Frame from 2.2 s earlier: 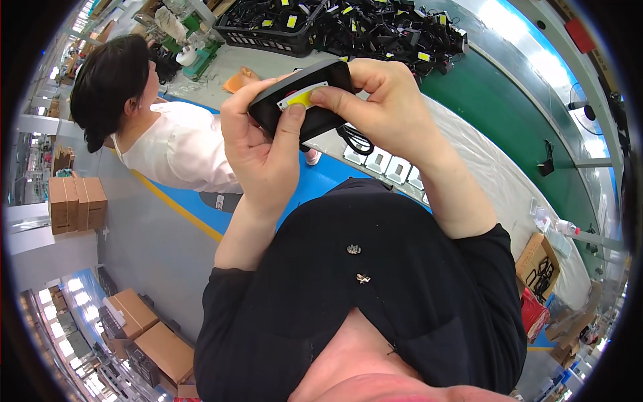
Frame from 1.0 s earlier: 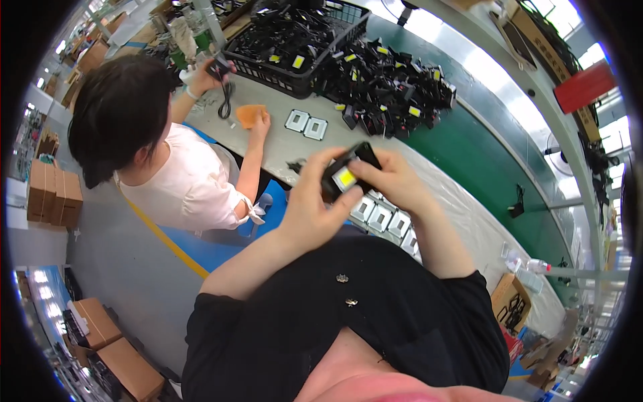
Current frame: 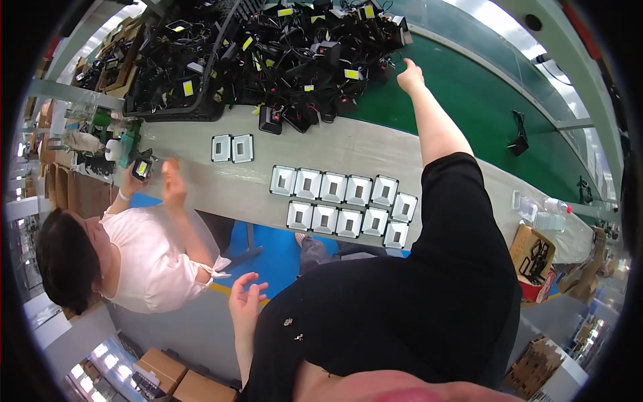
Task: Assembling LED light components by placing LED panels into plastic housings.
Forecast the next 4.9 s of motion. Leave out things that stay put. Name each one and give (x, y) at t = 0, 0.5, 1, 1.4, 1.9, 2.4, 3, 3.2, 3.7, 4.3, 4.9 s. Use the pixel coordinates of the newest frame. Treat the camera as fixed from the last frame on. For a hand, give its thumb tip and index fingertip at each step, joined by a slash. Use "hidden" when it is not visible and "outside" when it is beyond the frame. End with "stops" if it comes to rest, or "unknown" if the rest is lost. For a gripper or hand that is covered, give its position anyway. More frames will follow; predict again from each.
black light housing with wired LED panel: (382, 70) (399, 98) (433, 117) (307, 142) (477, 192) (504, 202) (403, 232) (291, 319) (221, 358) (177, 317) (145, 308)
black light housing with wired LED panel: hidden (408, 101) (458, 129) (338, 172) (455, 209) (480, 212) hidden hidden hidden (452, 269) (452, 269)
left hand: (254, 285)/(252, 274) (271, 272)/(269, 261) (276, 258)/(278, 244) (270, 203)/(272, 163) (487, 175)/(486, 149) (520, 165)/(519, 154) (322, 295)/(338, 292) (244, 345)/(251, 289) (209, 352)/(202, 311) (206, 319)/(164, 282) (144, 308)/(134, 274)
right hand: (399, 72)/(401, 57) (415, 103)/(415, 98) (458, 106)/(459, 98) (481, 119)/(480, 101) (547, 172)/(551, 153) (506, 203)/(508, 191) (442, 254)/(449, 249) (362, 310)/(350, 338) (224, 385)/(167, 382) (257, 348)/(229, 354) (218, 349)/(192, 344)

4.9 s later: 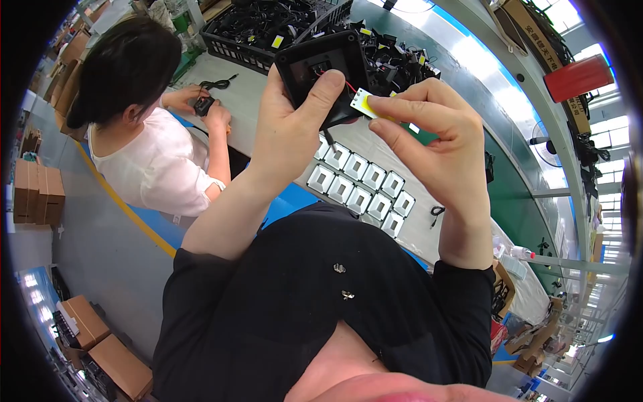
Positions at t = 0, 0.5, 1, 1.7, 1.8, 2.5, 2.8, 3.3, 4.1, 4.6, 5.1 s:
black light housing with wired LED panel: (323, 80) (327, 88) (340, 106) (343, 119) (343, 124) (346, 153) (348, 150) (326, 143) (336, 132) (308, 41) (328, 30)
left hand: (333, 76)/(333, 61) (334, 110)/(323, 60) (341, 153)/(332, 66) (349, 167)/(328, 83) (351, 171)/(330, 89) (352, 205)/(326, 119) (356, 207)/(327, 120) (324, 144)/(316, 103) (342, 137)/(329, 106) (295, 187)/(289, 157) (301, 181)/(305, 167)
right hand: (381, 127)/(381, 105) (353, 129)/(358, 110) (348, 140)/(356, 117) (350, 148)/(353, 128) (350, 154)/(349, 134) (355, 177)/(354, 165) (357, 172)/(351, 158) (348, 161)/(332, 151) (348, 138)/(347, 131) (320, 47)/(312, 48) (433, 183)/(445, 180)

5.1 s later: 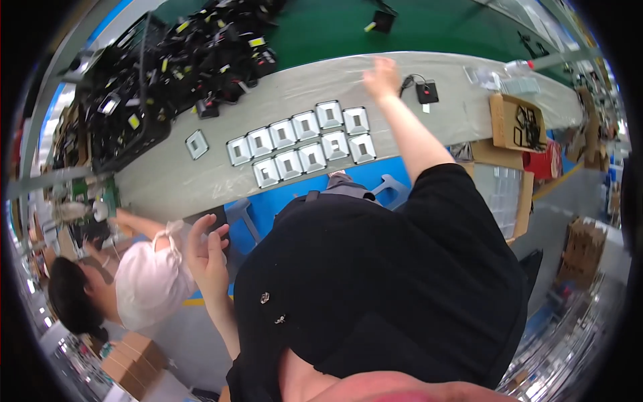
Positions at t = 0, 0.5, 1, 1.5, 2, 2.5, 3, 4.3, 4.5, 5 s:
black light housing with wired LED panel: (427, 92) (423, 93) (387, 71) (362, 49) (127, 159) (144, 320) (172, 344) (196, 396) (170, 398) (135, 389)
left hand: (214, 233)/(208, 216) (269, 186)/(268, 168) (257, 192)/(257, 174) (253, 200)/(252, 182) (151, 196)/(142, 147) (140, 262)/(136, 220) (176, 281)/(139, 246) (205, 283)/(142, 257) (193, 297)/(126, 261) (143, 314)/(97, 276)
right hand: (365, 74)/(374, 61) (421, 87)/(421, 84) (388, 85)/(390, 69) (363, 45)/(364, 52) (224, 84)/(227, 94) (119, 200)/(82, 196) (151, 199)/(136, 210) (209, 271)/(188, 294) (189, 274)/(165, 297) (168, 279)/(136, 305)

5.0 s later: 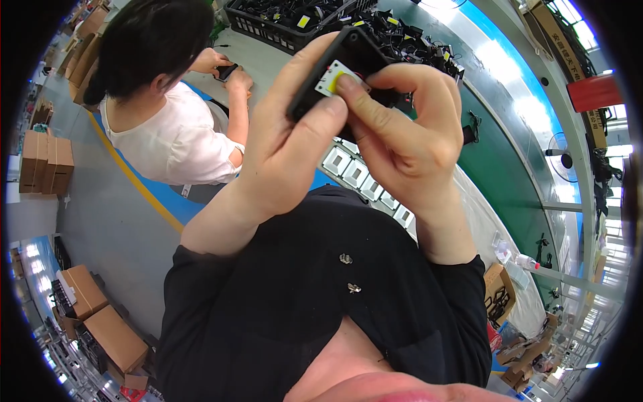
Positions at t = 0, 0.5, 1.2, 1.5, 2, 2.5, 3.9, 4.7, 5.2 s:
black light housing with wired LED panel: (342, 83) (350, 85) (386, 166) (331, 40) hidden hidden hidden hidden hidden
black light housing with wired LED panel: (469, 134) (469, 134) (469, 134) (469, 134) (469, 134) (461, 128) (358, 154) (377, 168) (363, 140)
left hand: (337, 95)/(341, 35) (343, 90)/(341, 38) (372, 161)/(376, 117) (288, 191)/(287, 158) (283, 188)/(283, 170) (336, 204)/(336, 193) (356, 143)/(345, 99) (355, 119)/(352, 94) (352, 119)/(358, 90)
right hand: (362, 115)/(349, 86) (361, 88)/(346, 71) (389, 154)/(379, 133) (340, 37)/(344, 33) (400, 98)/(406, 88) (457, 128)/(464, 125) (407, 125)/(400, 116) (404, 152)/(406, 131) (389, 142)/(387, 129)

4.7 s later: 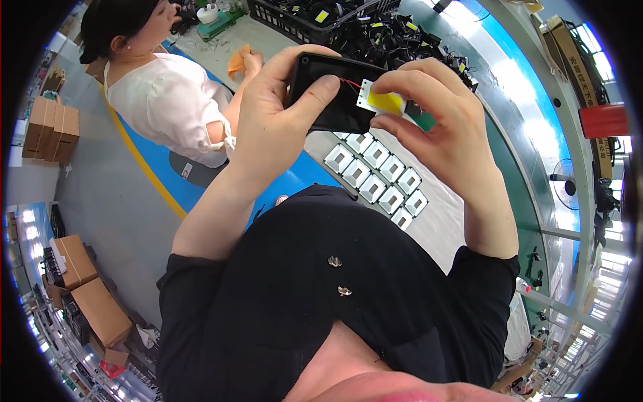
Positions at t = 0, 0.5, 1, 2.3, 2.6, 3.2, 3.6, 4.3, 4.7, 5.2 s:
black light housing with wired LED panel: (334, 94) (316, 57) (327, 103) (334, 117) (204, 188) (293, 180) (344, 43) hidden hidden hidden
black light housing with wired LED panel: hidden hidden hidden hidden hidden hidden hidden (453, 97) (444, 97) (480, 125)
left hand: (335, 79)/(335, 56) (330, 75)/(340, 49) (333, 86)/(339, 61) (330, 128)/(338, 69) (330, 115)/(337, 79) (323, 128)/(318, 107) (256, 182)/(258, 162) (253, 184)/(253, 176) (289, 187)/(288, 179) (367, 139)/(372, 123)
right hand: (388, 119)/(388, 93) (370, 105)/(365, 85) (383, 128)/(377, 111) (376, 140)/(350, 119) (390, 115)/(381, 78) (332, 124)/(325, 121) (341, 59)/(344, 67) (436, 116)/(440, 114) (434, 106)/(433, 103) (472, 146)/(473, 140)

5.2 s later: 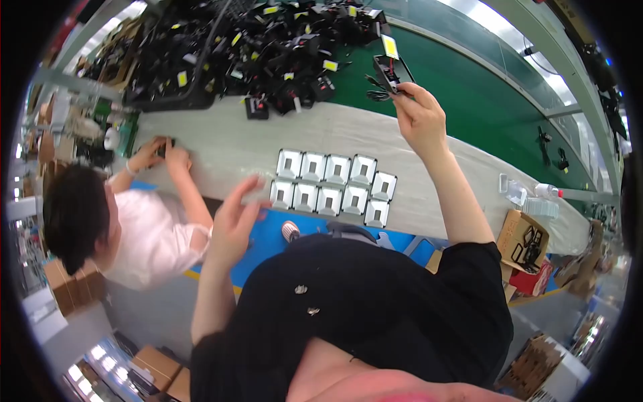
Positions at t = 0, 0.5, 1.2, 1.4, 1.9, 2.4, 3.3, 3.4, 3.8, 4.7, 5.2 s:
black light housing with wired LED panel: (389, 74) (222, 243) (211, 292) (234, 300) (250, 275) (266, 291) (246, 273) (244, 273) (246, 281) (244, 331) (261, 339)
left hand: (255, 205)/(255, 178) (214, 239)/(220, 189) (186, 286)/(201, 240) (229, 315)/(236, 236) (252, 293)/(224, 218) (297, 297)/(222, 243) (280, 282)/(197, 229) (283, 279)/(190, 231) (284, 289)/(203, 233) (261, 333)/(204, 308) (265, 329)/(220, 327)
right hand: (399, 102)/(395, 95) (278, 231)/(231, 248) (222, 250)/(185, 258) (248, 257)/(206, 264) (318, 271)/(277, 277) (294, 279)/(269, 285) (273, 261)/(245, 251) (272, 263)/(243, 254) (274, 268)/(247, 265) (263, 309)/(238, 316) (278, 325)/(252, 343)

